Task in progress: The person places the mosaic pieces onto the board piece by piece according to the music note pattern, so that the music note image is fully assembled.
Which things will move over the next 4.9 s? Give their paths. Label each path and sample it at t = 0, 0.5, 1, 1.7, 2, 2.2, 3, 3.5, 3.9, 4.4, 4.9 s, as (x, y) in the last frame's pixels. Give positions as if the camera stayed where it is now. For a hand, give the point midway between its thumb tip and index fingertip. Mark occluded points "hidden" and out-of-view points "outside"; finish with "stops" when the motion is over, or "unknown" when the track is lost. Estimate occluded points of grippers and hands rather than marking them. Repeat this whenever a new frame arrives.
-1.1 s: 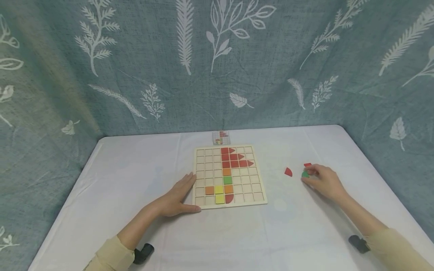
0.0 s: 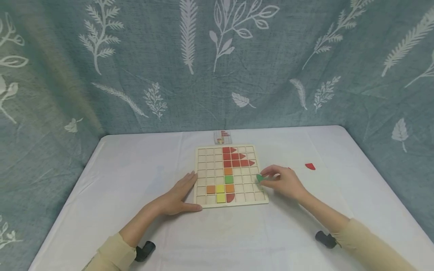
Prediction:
green quarter-circle mosaic piece: (260, 178) (217, 198) (211, 198) stops
red quarter-circle mosaic piece: (290, 172) (290, 172) (290, 172) (290, 172) (290, 172) (290, 172) (289, 171) (244, 175) (220, 180) stops
right hand: (251, 178) (210, 197) (204, 199) (230, 182) (260, 174) (275, 171) (276, 170) (233, 175) (209, 180) (207, 178) (214, 176)

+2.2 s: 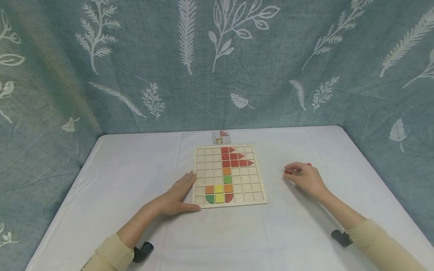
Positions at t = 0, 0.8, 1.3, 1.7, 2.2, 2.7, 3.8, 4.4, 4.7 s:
red quarter-circle mosaic piece: (288, 172) (288, 171) (243, 175) (219, 180) stops
red quarter-circle mosaic piece: (308, 168) (308, 168) (308, 168) (308, 168) (308, 168) (308, 168) (308, 169) (302, 170) (298, 170)
right hand: (273, 171) (274, 170) (232, 175) (208, 181) (206, 179) (213, 176) (299, 167) (295, 168) (288, 168)

